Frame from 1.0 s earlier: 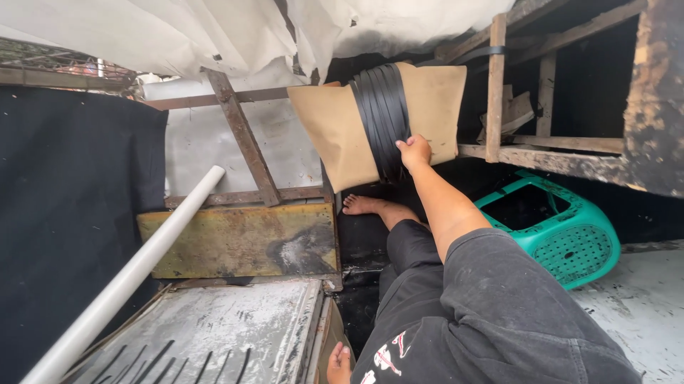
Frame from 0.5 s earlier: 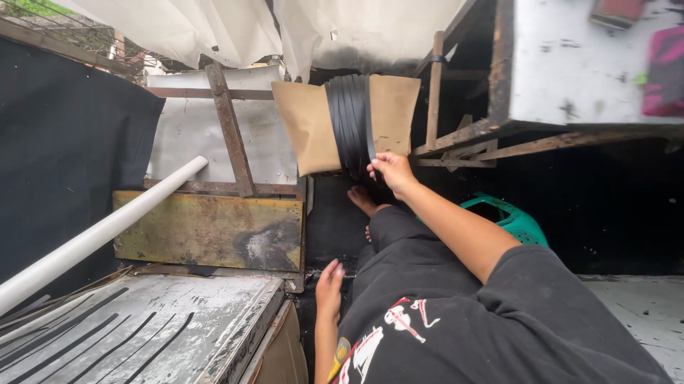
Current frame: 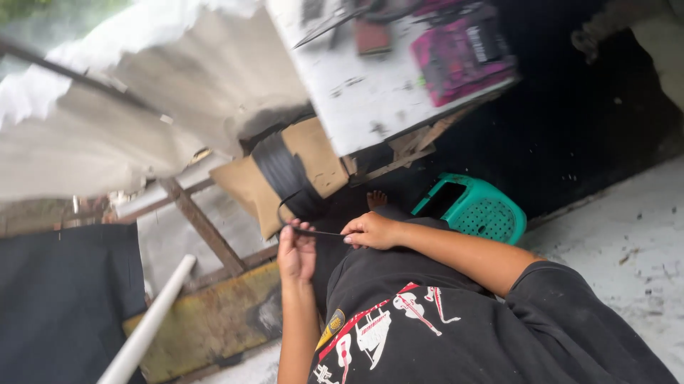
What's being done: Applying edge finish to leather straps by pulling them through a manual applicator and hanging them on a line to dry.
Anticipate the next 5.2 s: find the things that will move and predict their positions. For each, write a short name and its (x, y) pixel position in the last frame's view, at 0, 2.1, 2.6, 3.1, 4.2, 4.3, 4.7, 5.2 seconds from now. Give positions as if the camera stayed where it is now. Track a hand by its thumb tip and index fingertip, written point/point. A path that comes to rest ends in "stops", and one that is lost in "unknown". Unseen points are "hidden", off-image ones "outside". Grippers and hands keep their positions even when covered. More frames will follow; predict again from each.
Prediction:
black leather strap: (312, 233) (463, 135) (506, 132) (567, 146) (572, 109) (560, 113) (479, 138) (348, 119)
right hand: (348, 241)/(343, 239) (532, 81)/(526, 75) (614, 30)/(603, 28) (634, 65)/(631, 63) (606, 98)/(584, 94) (594, 96)/(581, 99) outside outside

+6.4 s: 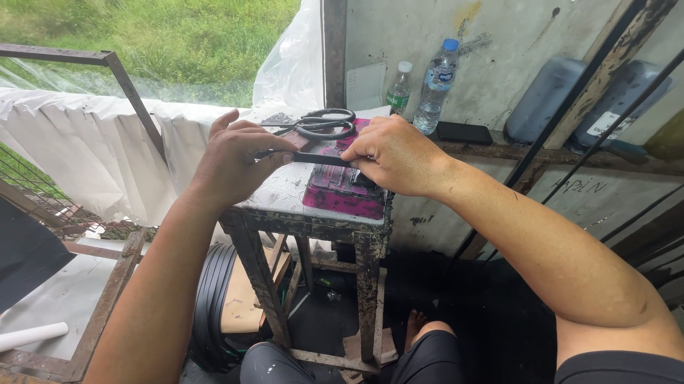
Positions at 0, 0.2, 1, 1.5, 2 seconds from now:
black leather strap: (312, 158) (313, 160) (344, 165) (367, 171) (369, 169)
left hand: (292, 155)/(296, 147) (292, 158)/(296, 150) (327, 164)/(331, 154) (344, 170)/(347, 162) (347, 167)/(346, 157)
right hand: (353, 161)/(345, 164) (353, 163)/(345, 166) (392, 169)/(383, 172) (420, 176)/(412, 179) (449, 178)/(442, 180)

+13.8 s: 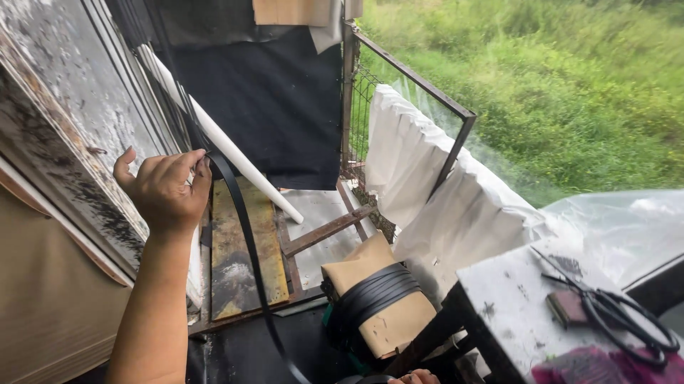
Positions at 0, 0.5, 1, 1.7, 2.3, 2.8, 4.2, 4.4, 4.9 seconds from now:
black leather strap: (252, 256) (192, 169) (216, 184) (169, 171) (202, 100) outside outside outside outside
left hand: (200, 157)/(202, 156) (145, 65)/(141, 68) outside outside outside outside outside outside outside

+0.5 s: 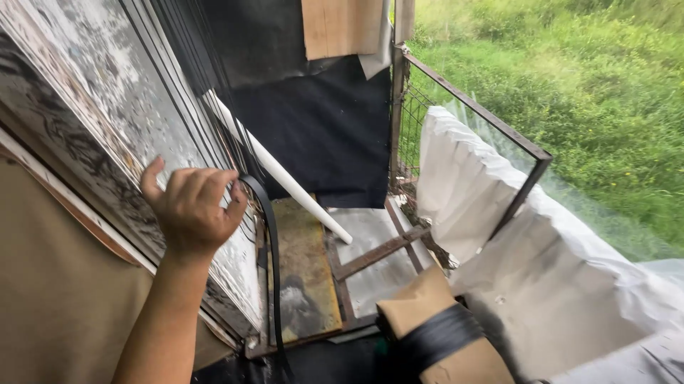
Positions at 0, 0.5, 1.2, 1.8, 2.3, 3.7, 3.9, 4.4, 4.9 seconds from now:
black leather strap: (276, 272) (284, 245) (244, 240) (269, 160) (279, 52) (255, 14) (243, 11) (227, 3) (201, 1)
left hand: (236, 181)/(230, 178) (195, 106)/(195, 110) (157, 26)/(165, 31) outside outside outside outside outside outside

